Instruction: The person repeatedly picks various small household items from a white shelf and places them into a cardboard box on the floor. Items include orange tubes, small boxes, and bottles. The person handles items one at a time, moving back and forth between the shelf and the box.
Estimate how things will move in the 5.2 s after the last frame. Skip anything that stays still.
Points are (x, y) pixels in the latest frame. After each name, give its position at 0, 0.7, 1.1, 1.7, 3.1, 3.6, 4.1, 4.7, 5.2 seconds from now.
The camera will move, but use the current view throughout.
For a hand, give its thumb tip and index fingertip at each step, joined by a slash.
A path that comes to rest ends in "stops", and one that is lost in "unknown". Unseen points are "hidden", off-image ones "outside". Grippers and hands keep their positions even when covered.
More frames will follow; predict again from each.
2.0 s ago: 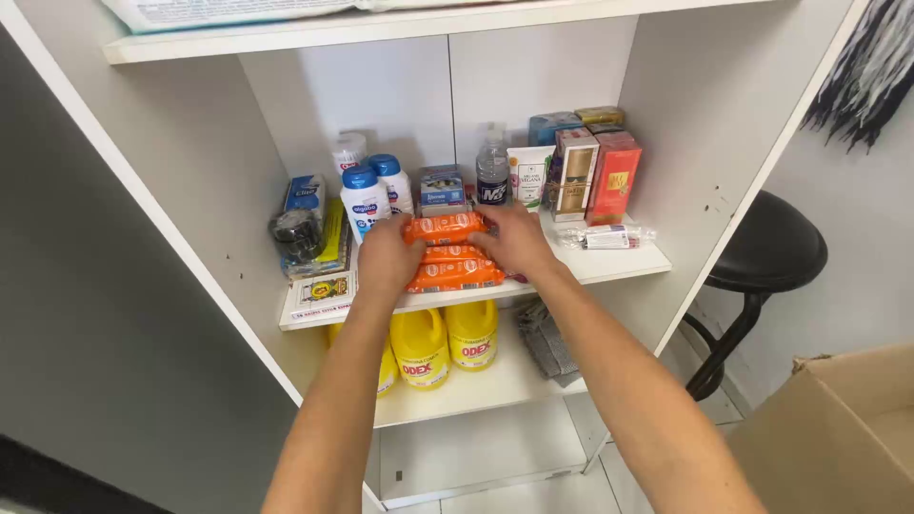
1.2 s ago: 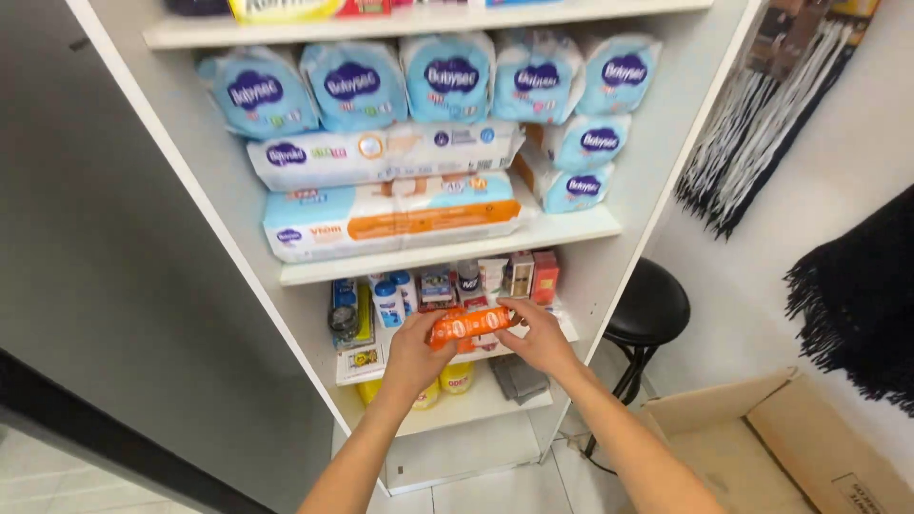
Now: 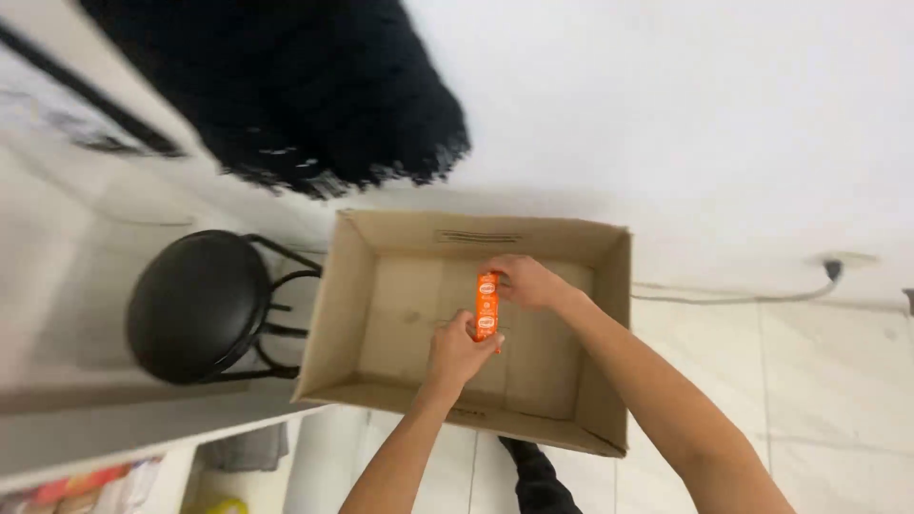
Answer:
orange wrapped packet: (487, 306) (549, 360) (564, 351) stops
orange wrapped packet: outside outside outside outside outside outside outside (498, 293) (558, 337)
left hand: (499, 340)/(478, 332) (553, 380)/(548, 375) (552, 362)/(528, 361) outside outside outside outside (516, 319)/(488, 326) (568, 352)/(560, 362)
right hand: (496, 290)/(481, 277) (554, 354)/(539, 342) (544, 336)/(530, 316) outside outside outside outside (498, 288)/(480, 263) (562, 335)/(548, 317)

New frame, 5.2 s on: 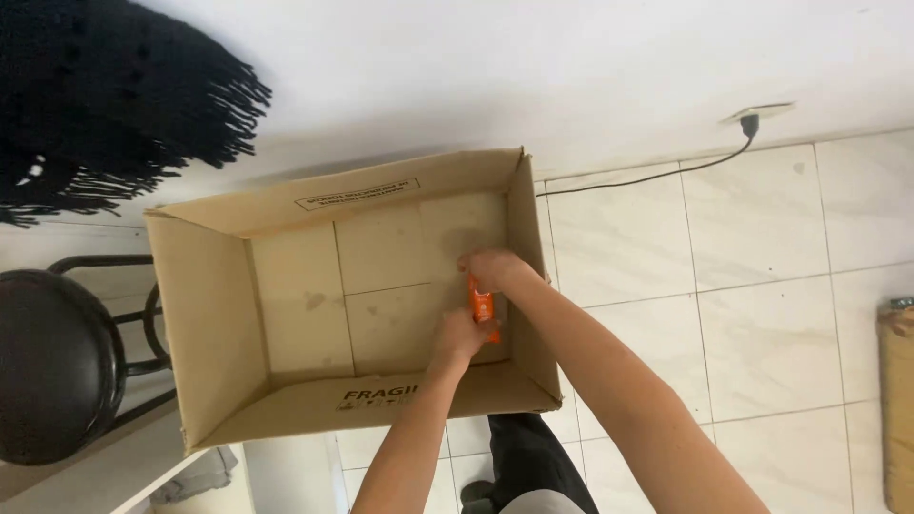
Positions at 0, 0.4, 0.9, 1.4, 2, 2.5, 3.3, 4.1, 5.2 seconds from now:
left hand: (491, 320)/(485, 331) (497, 325)/(495, 327) (476, 331)/(475, 333) (475, 337)/(474, 333) (468, 327)/(466, 306) (470, 328)/(465, 309) outside outside outside
right hand: (485, 294)/(466, 275) (495, 284)/(486, 280) (490, 282)/(476, 274) (487, 282)/(476, 276) (490, 283)/(487, 285) (486, 280)/(485, 281) outside outside outside

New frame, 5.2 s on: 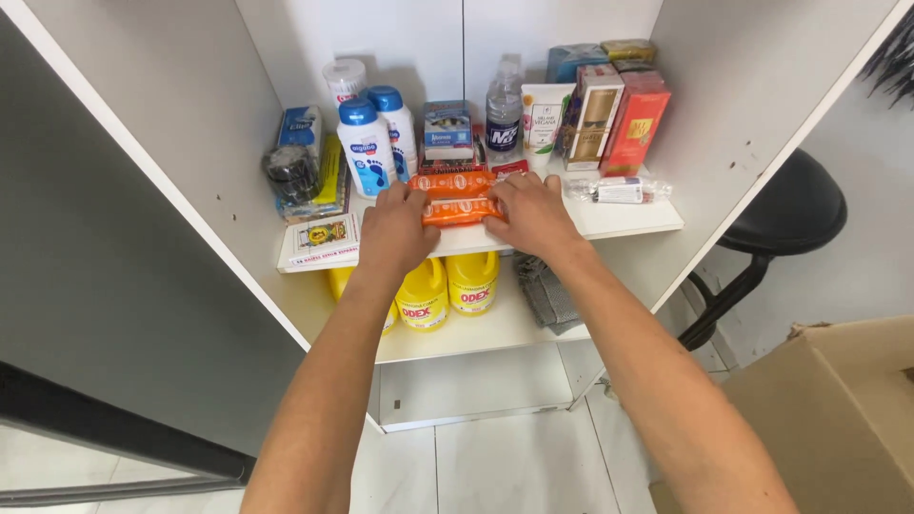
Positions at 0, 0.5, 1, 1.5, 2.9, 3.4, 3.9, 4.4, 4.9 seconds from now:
orange wrapped packet: (460, 211) (556, 199) outside outside outside outside outside outside outside
left hand: (432, 224)/(427, 200) (520, 237)/(501, 206) outside outside outside outside outside outside outside
right hand: (485, 221)/(491, 197) (603, 205)/(590, 173) outside outside outside outside outside outside outside

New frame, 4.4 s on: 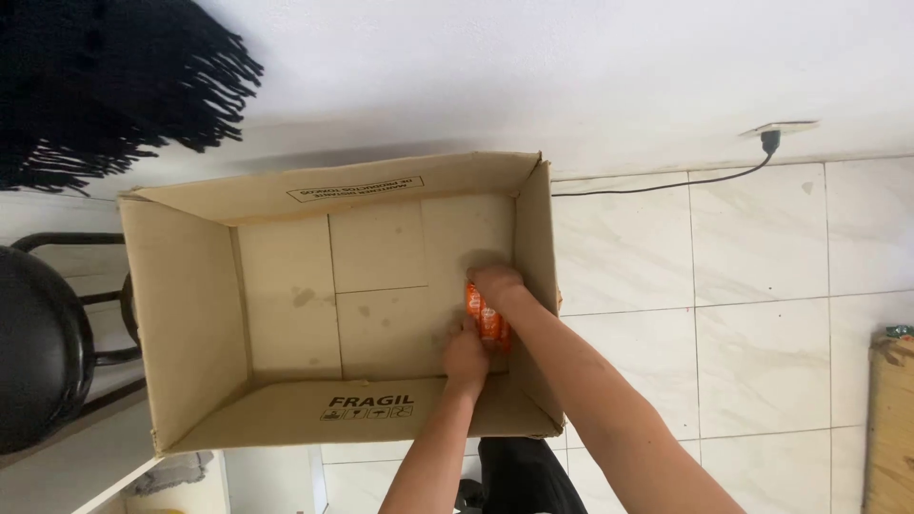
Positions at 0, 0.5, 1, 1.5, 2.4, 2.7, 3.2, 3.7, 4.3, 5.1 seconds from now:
orange wrapped packet: outside outside outside outside outside outside outside (195, 453) (468, 314) (468, 334)
left hand: (486, 343)/(474, 326) (352, 412)/(340, 408) outside outside outside outside outside (251, 471)/(223, 472) (485, 354)/(469, 334) (482, 356)/(467, 341)
right hand: (491, 297)/(474, 285) (343, 379)/(343, 367) outside outside outside outside outside (191, 418)/(179, 387) (471, 299)/(464, 285) (469, 310)/(456, 295)

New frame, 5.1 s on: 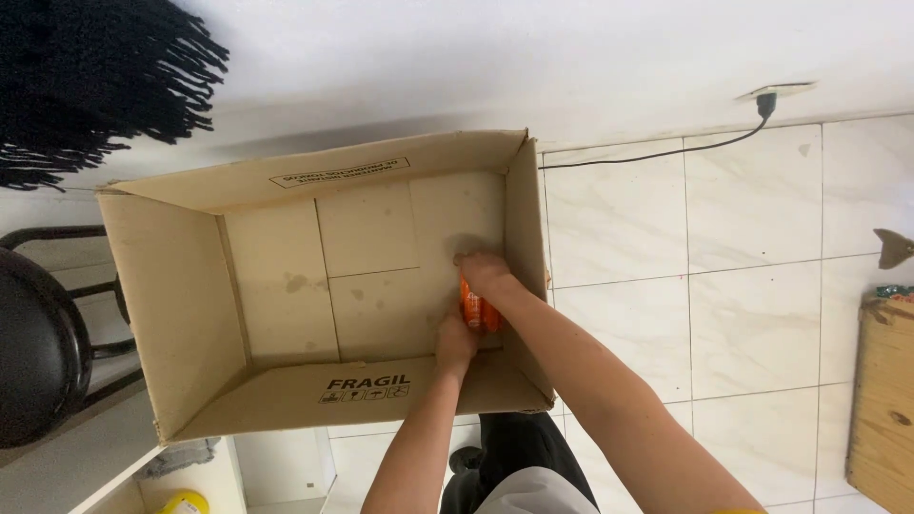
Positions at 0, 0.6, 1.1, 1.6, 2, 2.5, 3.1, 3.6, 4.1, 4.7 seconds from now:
small blue box: outside outside outside outside outside outside outside outside outside (345, 458)
left hand: (486, 322)/(470, 308) (486, 318)/(469, 308) (435, 335)/(416, 319) outside outside outside outside outside outside (358, 469)/(322, 431)
right hand: (471, 278)/(457, 264) (476, 282)/(461, 269) (394, 307)/(390, 296) outside outside outside outside outside outside (377, 459)/(349, 393)

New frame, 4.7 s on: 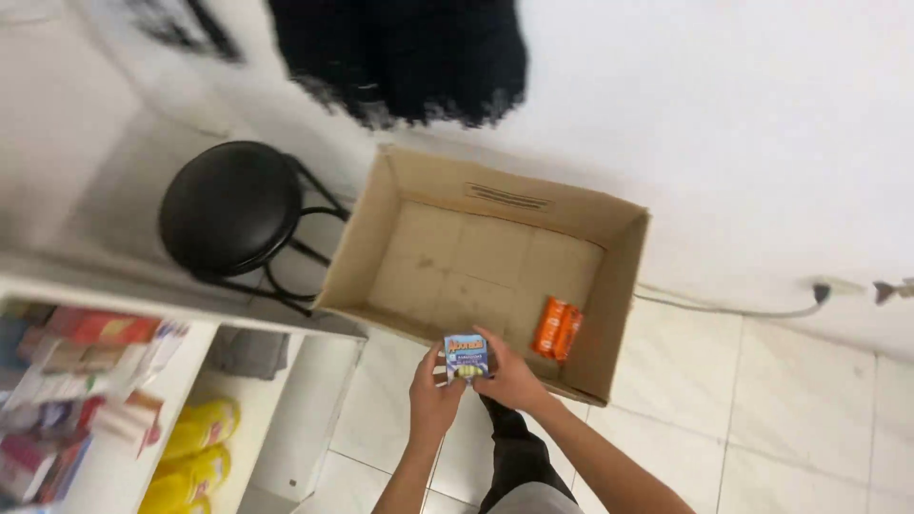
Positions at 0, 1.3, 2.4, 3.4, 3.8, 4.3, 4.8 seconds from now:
small blue box: (466, 357) (513, 350) stops
small pink and white box: (20, 464) (20, 464) (20, 464) (20, 464) (20, 464) (37, 466) (104, 492)
left hand: (461, 379)/(446, 343) (509, 350)/(511, 329) (348, 477)/(346, 461) (91, 490)/(28, 495) (66, 479)/outside (49, 477)/(20, 474) (146, 499)/(130, 501)
right hand: (473, 384)/(473, 328) (518, 356)/(515, 351) (365, 451)/(372, 446) (86, 466)/(39, 464) (79, 459)/(19, 465) (68, 448)/(35, 455) (142, 490)/(142, 480)

